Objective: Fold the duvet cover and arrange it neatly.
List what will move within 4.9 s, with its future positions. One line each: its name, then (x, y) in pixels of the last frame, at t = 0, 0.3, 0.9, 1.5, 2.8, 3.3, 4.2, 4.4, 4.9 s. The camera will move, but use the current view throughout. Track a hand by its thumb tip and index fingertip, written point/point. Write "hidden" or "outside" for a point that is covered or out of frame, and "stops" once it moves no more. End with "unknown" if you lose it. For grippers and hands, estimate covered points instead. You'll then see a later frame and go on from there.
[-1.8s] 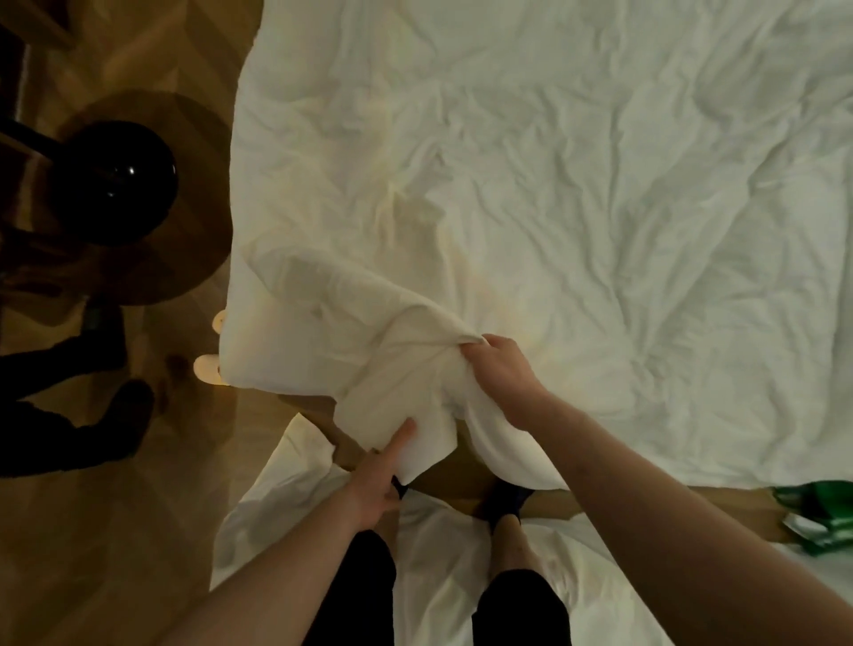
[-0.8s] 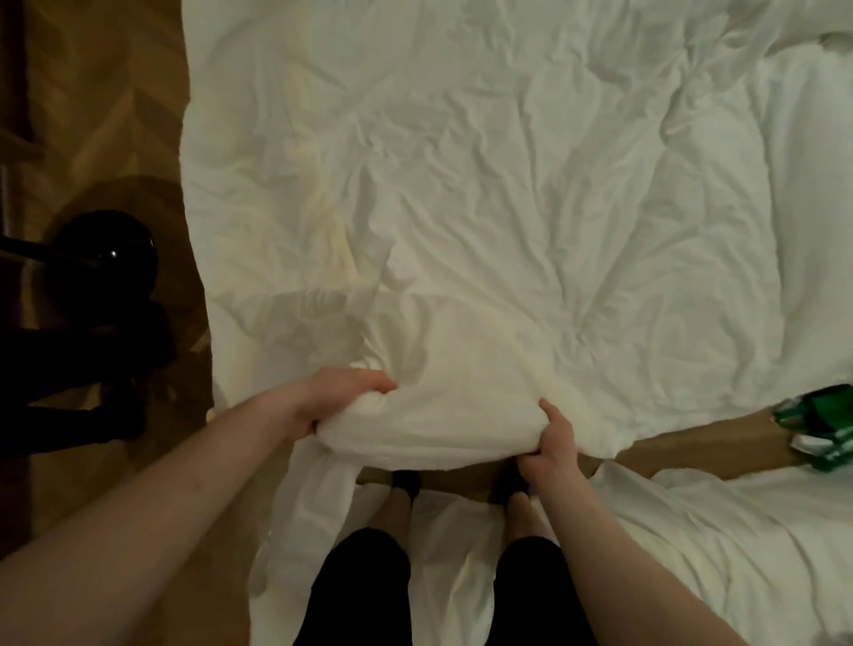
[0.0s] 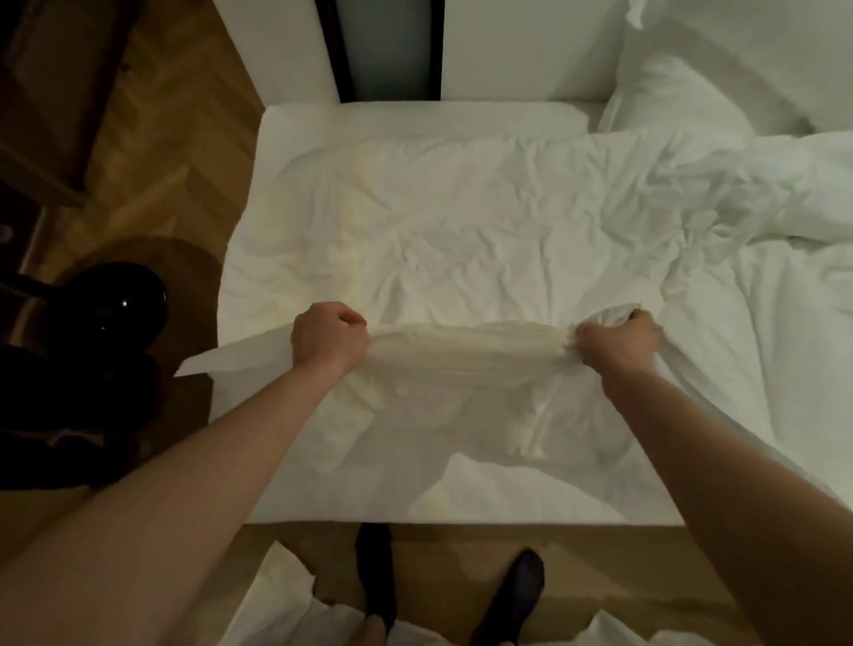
white duvet in its cover: (573, 280) (559, 284) (498, 263) (466, 288) (447, 291) (455, 290) (457, 306) (463, 316) (468, 330)
left hand: (353, 329)/(367, 326) (382, 339)/(370, 350) (337, 333)/(316, 327) (325, 369)/(336, 370) (326, 320)/(350, 306) (334, 253)/(338, 268) (308, 329)/(292, 297) (308, 360)/(282, 332) (256, 408)/(247, 426)
right hand: (577, 329)/(610, 322) (547, 360)/(569, 364) (431, 331)/(449, 308) (423, 353)/(425, 358) (352, 274)/(376, 265) (369, 296)/(353, 285) (376, 364)/(388, 340) (392, 384)/(402, 359) (428, 426)/(419, 412)

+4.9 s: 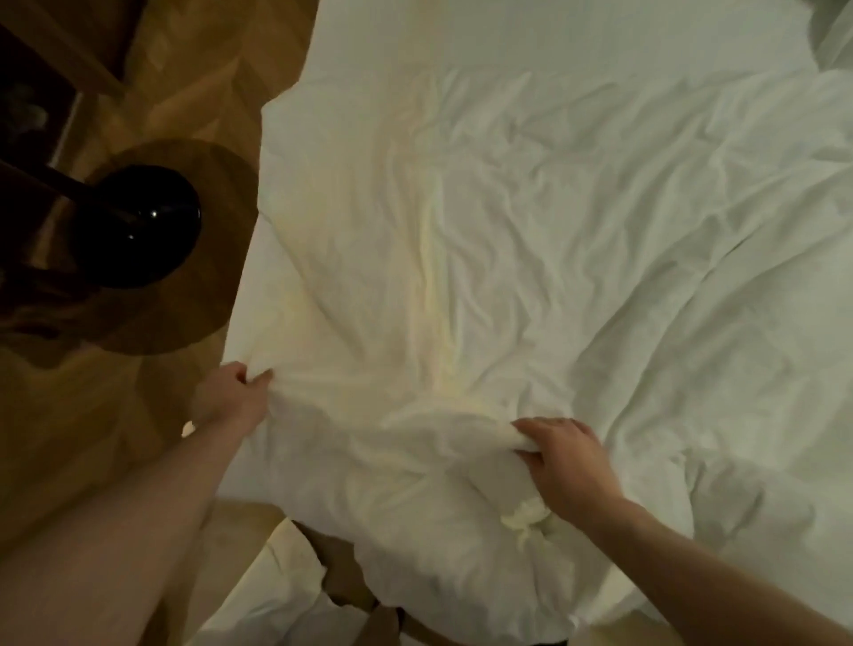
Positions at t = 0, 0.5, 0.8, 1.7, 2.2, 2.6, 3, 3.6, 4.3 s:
white duvet in its cover: (613, 313) (641, 317) (657, 327) (773, 311) (746, 252) (656, 245) (614, 248) (604, 256) (651, 278)
left hand: (274, 372)/(258, 394) (373, 565)/(355, 554) (525, 614)/(449, 561) (372, 310)/(329, 305) (374, 336)/(330, 294) (339, 354)/(306, 325) (163, 2)/outside (321, 362)/(281, 344) (243, 390)/(216, 382)
right hand: (515, 447)/(504, 423) (561, 542)/(571, 465) (644, 601)/(649, 543) outside (697, 332)/(719, 316) (555, 289)/(587, 317) (475, 43)/(502, 65) (486, 382)/(511, 403) (560, 472)/(575, 489)

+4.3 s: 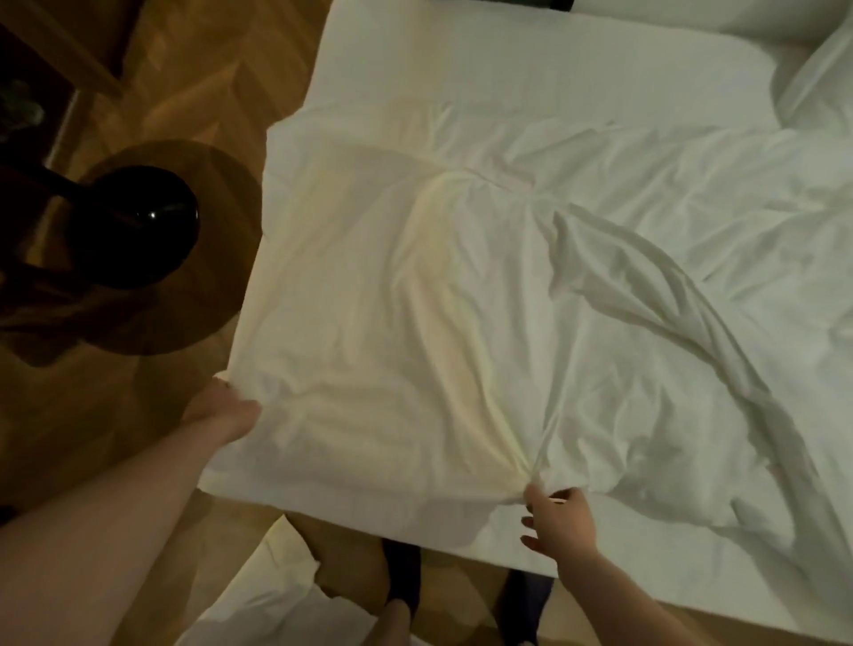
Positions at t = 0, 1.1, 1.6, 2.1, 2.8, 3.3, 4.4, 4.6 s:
white duvet in its cover: (613, 320) (603, 320) (614, 301) (606, 284) (585, 274) (590, 287) (599, 293) (609, 294)
left hand: (253, 406)/(226, 398) (402, 250)/(358, 189) (355, 206)/(340, 206) (406, 236)/(381, 194) (296, 374)/(243, 401) (287, 420)/(302, 450) (269, 423)/(235, 409) (400, 390)/(398, 375)
right hand: (530, 484)/(542, 498) (630, 295)/(692, 275) (721, 234)/(727, 229) (605, 200)/(644, 147) (493, 353)/(497, 380) (535, 415)/(552, 428) (514, 443)/(529, 469) (532, 418)/(535, 450)

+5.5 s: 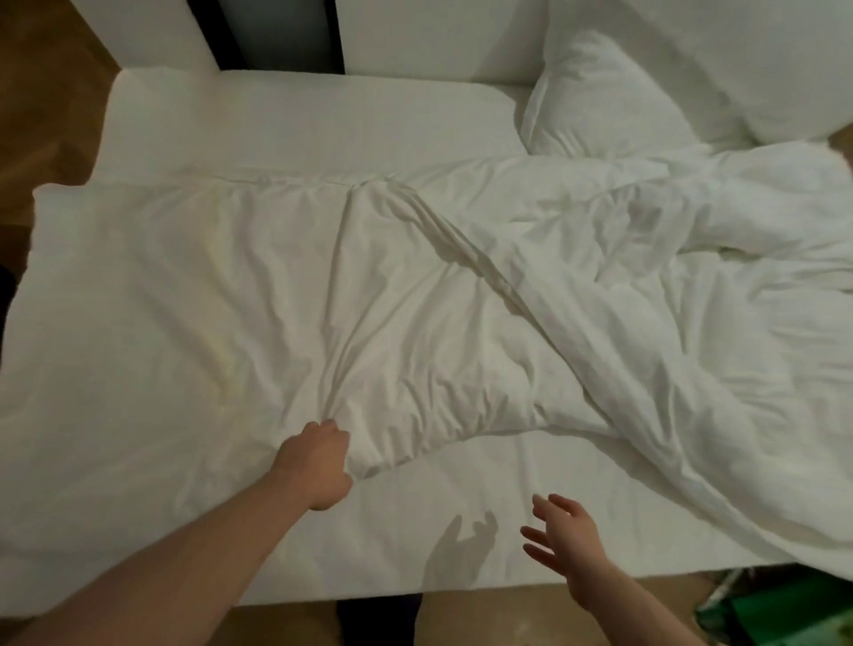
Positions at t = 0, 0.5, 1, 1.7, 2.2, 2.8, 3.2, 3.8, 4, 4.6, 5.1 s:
white duvet in its cover: (460, 320) (541, 324) (641, 331) (708, 322) (770, 292) (669, 289) (680, 296) (739, 285) (681, 284) (677, 296) (689, 319)
left hand: (349, 469)/(347, 444) (520, 425)/(515, 406) (649, 398)/(616, 399) (765, 385)/(762, 395) (836, 208)/(835, 223) (722, 372)/(713, 377) (715, 364)/(707, 373) (749, 339)/(734, 343) (734, 376)/(717, 399) (683, 394)/(655, 399) (725, 419)/(700, 421)
right hand: (535, 503)/(545, 499) (678, 463)/(680, 477) (757, 466)/(743, 493) outside/(812, 488) outside (830, 387)/(832, 385) outside outside outside outside outside

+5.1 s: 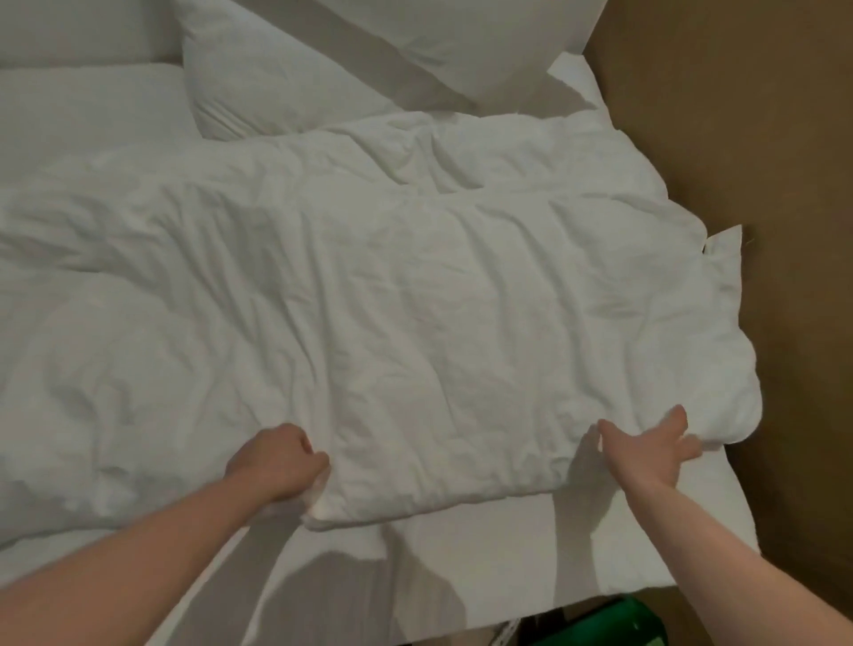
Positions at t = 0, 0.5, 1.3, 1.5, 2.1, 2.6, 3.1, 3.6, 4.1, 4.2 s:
white duvet in its cover: (307, 326) (359, 314) (381, 269) (372, 269) (263, 333) (263, 333) (263, 333) outside outside outside
left hand: (327, 460)/(306, 464) (381, 230)/(365, 190) (332, 95)/(333, 90) (362, 107)/(316, 43) (365, 360)/(343, 312) (123, 504)/(121, 472) outside outside outside outside
right hand: (602, 425)/(674, 413) (563, 244)/(612, 206) (675, 126)/(670, 102) (605, 99)/(660, 42) (544, 399)/(580, 372) (312, 449)/(339, 398) (38, 492)/(90, 515) outside outside outside

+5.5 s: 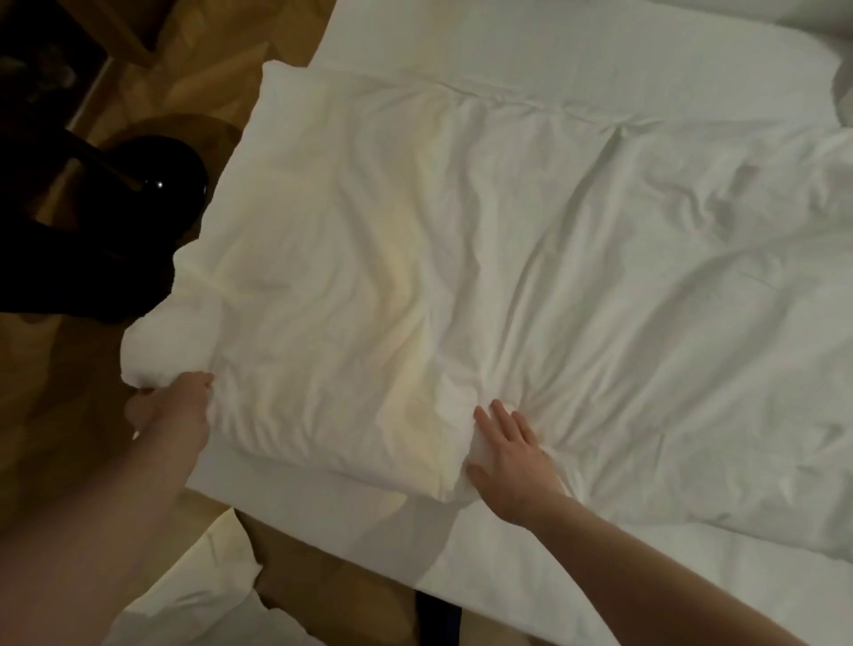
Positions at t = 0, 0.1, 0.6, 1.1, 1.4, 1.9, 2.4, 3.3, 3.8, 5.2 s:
white duvet in its cover: (600, 320) (606, 315) (796, 327) (839, 338) (832, 348) outside outside outside outside (817, 350)
left hand: (212, 368)/(172, 391) (215, 372)/(175, 371) (433, 221)/(428, 177) (679, 518)/(724, 486) (715, 338)/(670, 307) (765, 226)/(771, 228) (724, 334)/(704, 344) (809, 310)/(730, 253) outside (549, 446)/(488, 433)
right hand: (468, 460)/(482, 406) (466, 455)/(480, 404) (603, 406)/(612, 371) (851, 438)/(826, 422) (735, 432)/(733, 413) (771, 390)/(740, 383) (760, 447)/(747, 445) (786, 447)/(788, 418) outside (831, 479)/(779, 510)

